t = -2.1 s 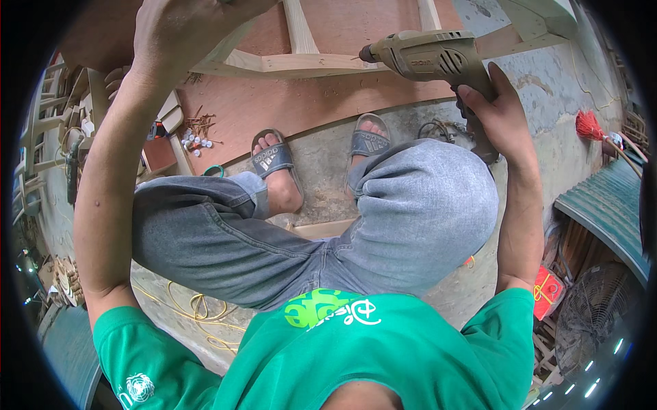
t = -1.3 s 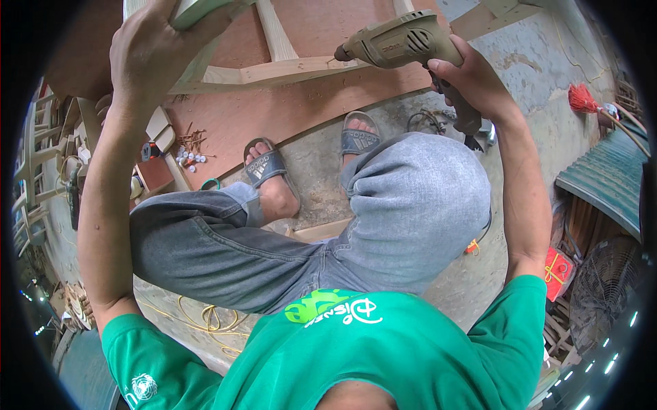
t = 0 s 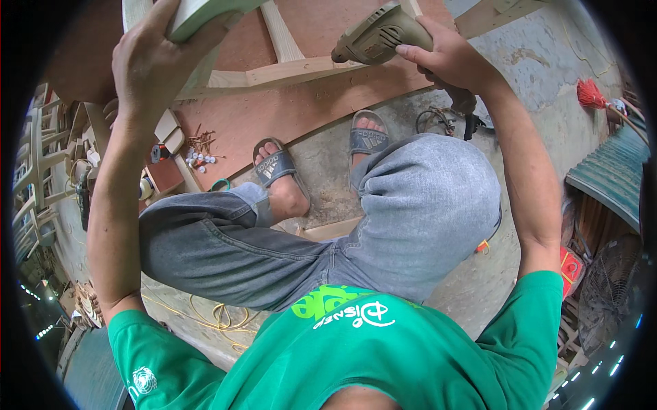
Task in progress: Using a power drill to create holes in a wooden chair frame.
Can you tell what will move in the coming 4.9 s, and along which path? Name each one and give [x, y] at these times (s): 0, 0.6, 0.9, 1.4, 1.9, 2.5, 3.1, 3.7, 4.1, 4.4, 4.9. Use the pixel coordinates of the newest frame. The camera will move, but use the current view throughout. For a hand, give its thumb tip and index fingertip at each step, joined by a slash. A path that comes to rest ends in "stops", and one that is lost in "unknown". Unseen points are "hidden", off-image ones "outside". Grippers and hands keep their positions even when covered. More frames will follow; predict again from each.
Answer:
tan corded power drill: [388, 37] [388, 39] [388, 39] [387, 32] [371, 33] [368, 30] [362, 30] [351, 34] [357, 28] [380, 24] [494, 118]
pale wooden chair frame: [293, 70] [280, 76] [270, 72] [269, 72] [260, 73] [272, 72] [262, 72] outside outside outside outside
left hand: [222, 20]/[200, 5] [234, 16]/[204, 4] [236, 21]/[189, 18] [230, 21]/[195, 11] [224, 24]/[194, 14] [227, 22]/[198, 7] [217, 26]/[197, 7] [231, 27]/[193, 20] [237, 24]/[194, 16] [236, 27]/[194, 23] [210, 27]/outside
right hand: [401, 48]/[407, 38] [408, 55]/[413, 45] [418, 61]/[422, 50] [441, 60]/[433, 40] [411, 50]/[408, 27] [405, 33]/[403, 24] [386, 39]/[385, 31] [376, 44]/[373, 30] [393, 38]/[384, 28] [426, 36]/[414, 21] [524, 166]/[526, 136]

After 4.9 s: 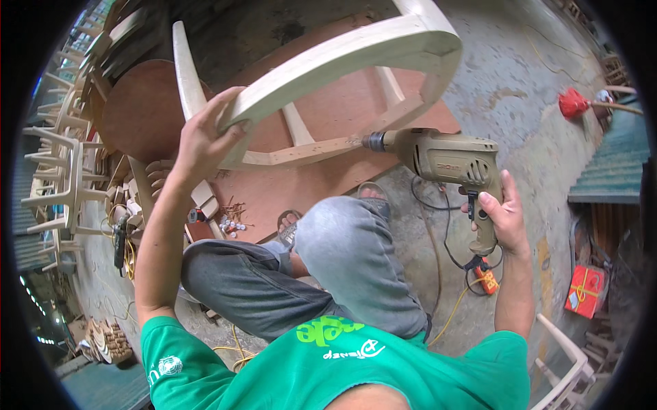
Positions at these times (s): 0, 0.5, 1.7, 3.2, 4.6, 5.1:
tan corded power drill: [452, 162] [495, 218] [500, 261] [399, 161] [380, 159] [364, 146]
pale wooden chair frame: [328, 64] [366, 47] [362, 149] [327, 145] [305, 161] [300, 163]
left hand: [246, 123]/[242, 90] [422, 20]/outside [390, 4]/outside [271, 116]/[251, 79] [197, 180]/[166, 159] [192, 182]/[175, 162]
right hand: [484, 192]/[483, 167] [514, 259]/[513, 236] [502, 299]/[506, 285] [419, 187]/[420, 180] [397, 183]/[400, 172] [379, 161]/[388, 136]

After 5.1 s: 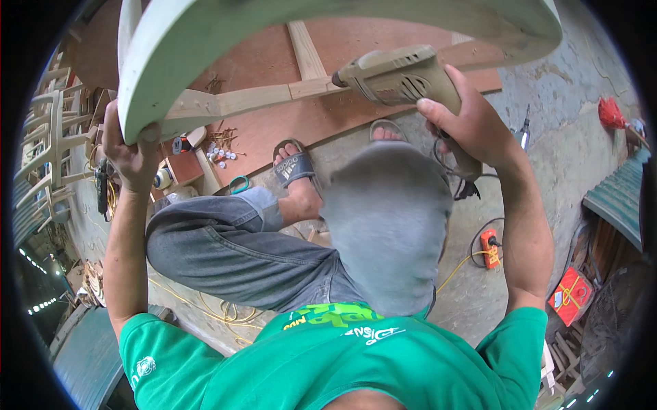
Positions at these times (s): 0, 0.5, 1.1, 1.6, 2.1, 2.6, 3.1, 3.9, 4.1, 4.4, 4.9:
tan corded power drill: [402, 79] [410, 84] [399, 82] [390, 78] [403, 80] [393, 78] [391, 77] [400, 74] [405, 74] [422, 83] [413, 83]
pale wooden chair frame: [310, 88] [308, 21] [303, 21] [309, 5] [293, 12] [280, 23] [291, 6] [277, 14] [283, 16] [282, 91] [300, 90]
left hand: [151, 123]/[135, 97] [166, 128]/[139, 96] [169, 123]/[139, 95] [172, 105]/[145, 89] [176, 107]/[146, 91] [186, 101]/[153, 79] [184, 92]/[155, 75] [188, 95]/[157, 78] [184, 98]/[154, 77] [176, 98]/[145, 73] [164, 101]/[139, 84]
right hand: [422, 104]/[434, 73] [423, 111]/[445, 84] [415, 112]/[436, 82] [415, 106]/[420, 86] [430, 112]/[433, 96] [411, 102]/[419, 87] [409, 100]/[416, 80] [429, 104]/[427, 81] [438, 111]/[436, 88] [464, 122]/[464, 99] [447, 118]/[443, 94]

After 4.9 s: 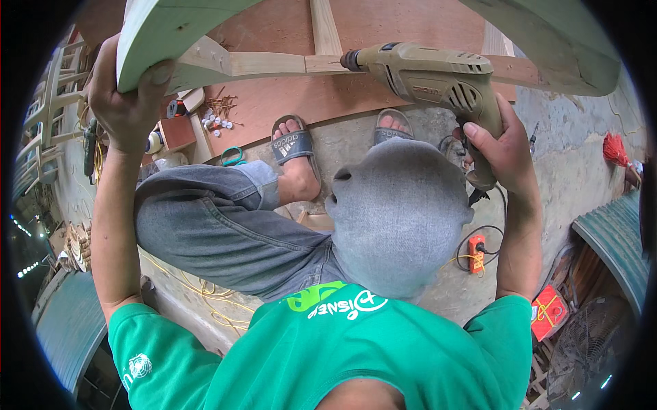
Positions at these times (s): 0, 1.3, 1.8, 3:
tan corded power drill: [439, 80] [423, 71] [418, 69] [437, 75]
pale wooden chair frame: [323, 65] [327, 62] [327, 64] outside
left hand: [167, 56]/[142, 35] [158, 64]/[135, 43] [172, 55]/[144, 36] [198, 51]/[166, 23]
right hand: [468, 123]/[467, 98] [445, 95]/[445, 81] [437, 92]/[440, 78] [471, 112]/[470, 90]

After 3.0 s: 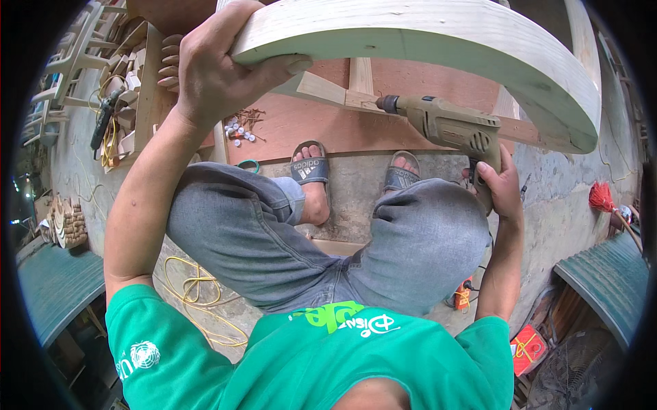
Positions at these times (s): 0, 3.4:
right hand: [481, 163]/[481, 144] [457, 146]/[467, 125]

